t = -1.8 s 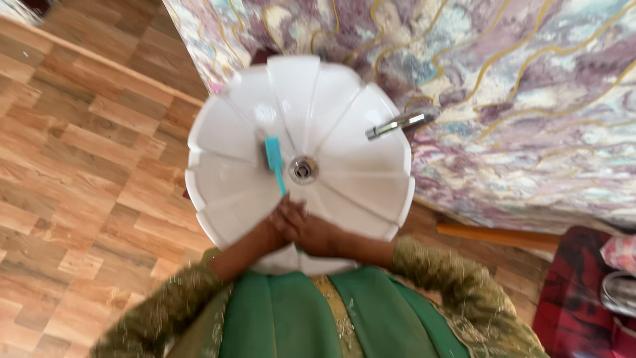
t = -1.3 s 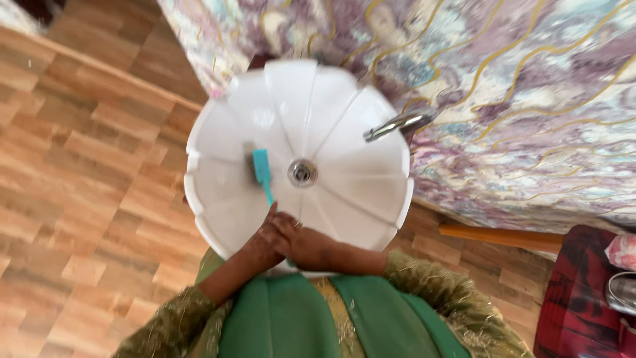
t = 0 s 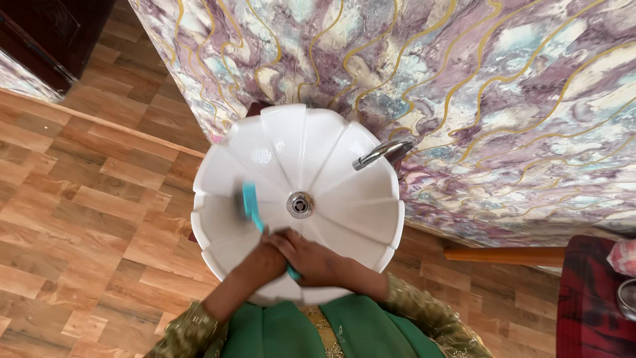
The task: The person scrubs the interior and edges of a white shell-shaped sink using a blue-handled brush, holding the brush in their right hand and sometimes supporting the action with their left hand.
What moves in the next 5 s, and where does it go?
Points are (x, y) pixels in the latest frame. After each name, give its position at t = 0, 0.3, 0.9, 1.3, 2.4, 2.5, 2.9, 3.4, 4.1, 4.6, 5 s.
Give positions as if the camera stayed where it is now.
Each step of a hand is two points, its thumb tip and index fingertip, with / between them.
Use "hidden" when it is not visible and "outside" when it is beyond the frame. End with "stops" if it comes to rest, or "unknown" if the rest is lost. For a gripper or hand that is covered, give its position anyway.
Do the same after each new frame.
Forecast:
turquoise scrub brush: (256, 219) (260, 206) (296, 216) (303, 175) (330, 193) (336, 178) (341, 177) (341, 187) (323, 239) (314, 237) (301, 253)
left hand: (282, 258)/(294, 238) (288, 248)/(299, 230) (303, 257)/(314, 245) (309, 221)/(317, 210) (325, 239)/(335, 226) (322, 223)/(332, 210) (333, 228)/(345, 213) (328, 227)/(340, 217) (317, 282)/(328, 272) (320, 281)/(325, 271) (310, 299)/(320, 279)
right hand: (296, 271)/(268, 236) (289, 264)/(262, 230) (313, 263)/(290, 230) (313, 223)/(296, 197) (322, 229)/(311, 207) (322, 217)/(313, 196) (330, 216)/(317, 194) (315, 226)/(312, 202) (324, 285)/(315, 246) (320, 289)/(310, 250) (314, 309)/(298, 269)

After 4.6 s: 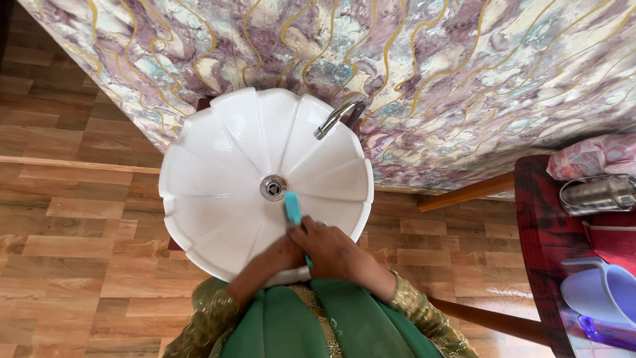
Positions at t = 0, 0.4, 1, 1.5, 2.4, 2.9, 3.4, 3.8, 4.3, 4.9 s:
turquoise scrub brush: (295, 217) (285, 235) (277, 213) (239, 207) (236, 211) (233, 191) (229, 177) (237, 180) (252, 159) (260, 150)
left hand: (312, 257)/(315, 246) (306, 277)/(311, 256) (297, 254)/(300, 243) (276, 242)/(281, 235) (260, 249)/(268, 239) (255, 232)/(265, 224) (248, 220)/(258, 212) (251, 225)/(258, 222) (255, 209)/(259, 206) (265, 197)/(270, 194)
right hand: (310, 264)/(292, 229) (309, 284)/(284, 251) (294, 261)/(264, 229) (273, 244)/(237, 211) (257, 252)/(223, 211) (254, 244)/(223, 208) (238, 235)/(211, 198) (243, 237)/(221, 199) (238, 215)/(227, 180) (251, 200)/(241, 167)

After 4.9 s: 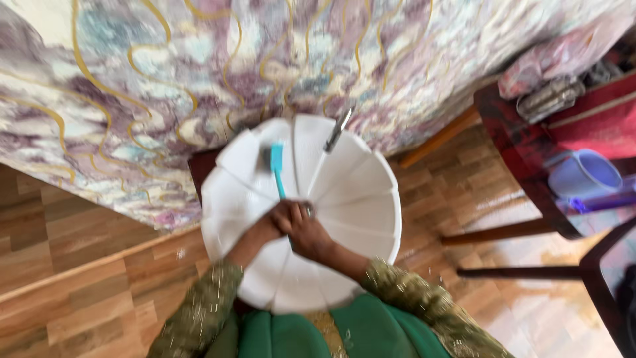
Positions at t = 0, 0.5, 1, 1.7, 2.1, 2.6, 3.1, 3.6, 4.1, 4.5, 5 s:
turquoise scrub brush: (279, 182) (280, 166) (275, 209) (296, 194) (291, 211) (298, 203) (298, 205) (288, 185) (277, 208) (278, 201) (256, 196)
left hand: (301, 222)/(302, 217) (298, 207)/(298, 206) (285, 249)/(292, 245) (287, 242)/(294, 238) (281, 252)/(290, 247) (289, 244)/(294, 240) (292, 248)/(300, 243) (280, 227)/(289, 226) (254, 243)/(258, 243) (263, 240)/(266, 238) (243, 236)/(248, 235)
right hand: (295, 231)/(274, 206) (300, 219)/(280, 190) (292, 256)/(273, 209) (278, 236)/(273, 196) (273, 252)/(268, 210) (284, 245)/(276, 205) (284, 253)/(284, 208) (278, 235)/(285, 192) (257, 249)/(270, 207) (262, 242)/(276, 201) (247, 246)/(265, 198)

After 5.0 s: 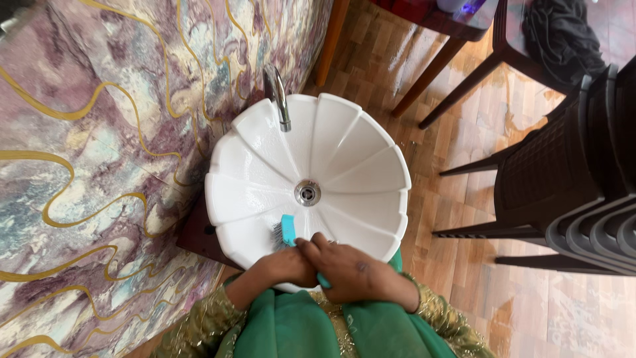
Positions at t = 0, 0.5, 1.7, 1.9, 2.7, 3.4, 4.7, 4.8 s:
turquoise scrub brush: (291, 240) (296, 233) (308, 207) (312, 216) (325, 208) (320, 217) (272, 188) (271, 190)
left hand: (310, 272)/(311, 268) (314, 266)/(319, 257) (311, 245)/(314, 240) (318, 251)/(323, 245) (333, 238)/(341, 230) (340, 241)/(339, 239) (305, 217)/(305, 211) (302, 217)/(302, 212)
right hand: (332, 281)/(305, 237) (325, 284)/(297, 245) (325, 254)/(303, 227) (341, 260)/(317, 235) (355, 250)/(329, 229) (360, 244)/(329, 227) (307, 230)/(278, 213) (310, 236)/(281, 218)

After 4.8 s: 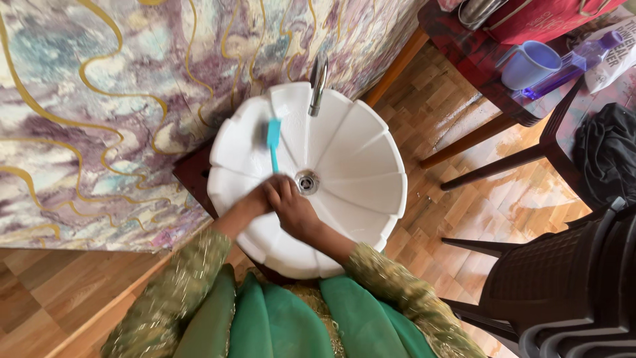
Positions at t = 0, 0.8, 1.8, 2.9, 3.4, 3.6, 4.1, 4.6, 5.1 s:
turquoise scrub brush: (273, 157) (270, 172) (258, 180) (281, 185) (347, 214) (351, 198) (339, 150) (312, 144) (282, 137)
left hand: (288, 198)/(290, 194) (289, 215)/(292, 213) (283, 227)/(294, 218) (298, 230)/(304, 218) (330, 250)/(337, 237) (334, 236)/(338, 224) (343, 191)/(344, 174) (319, 186)/(321, 179) (314, 174)/(313, 165)
right hand: (285, 213)/(268, 183) (286, 220)/(271, 195) (284, 231)/(270, 197) (301, 238)/(268, 209) (350, 259)/(321, 247) (346, 236)/(327, 234) (336, 195)/(321, 190) (319, 199)/(299, 187) (320, 194)/(297, 183)

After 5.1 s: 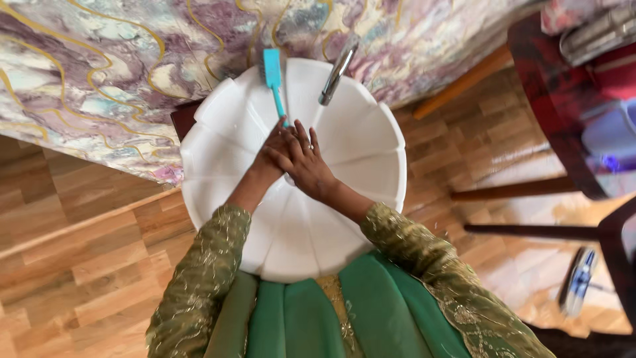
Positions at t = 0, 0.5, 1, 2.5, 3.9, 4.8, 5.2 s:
turquoise scrub brush: (277, 97) (272, 111) (255, 143) (255, 197) (313, 186) (327, 186) (316, 194)
left hand: (299, 149)/(301, 139) (295, 157)/(295, 148) (296, 170)/(293, 158) (299, 199)/(295, 193) (326, 198)/(311, 183) (348, 213)/(337, 196) (342, 216)/(338, 199)
right hand: (293, 171)/(271, 150) (292, 173)/(265, 160) (314, 185)/(282, 184) (335, 224)/(290, 222) (322, 237)/(304, 217) (351, 226)/(337, 208) (335, 228)/(322, 210)

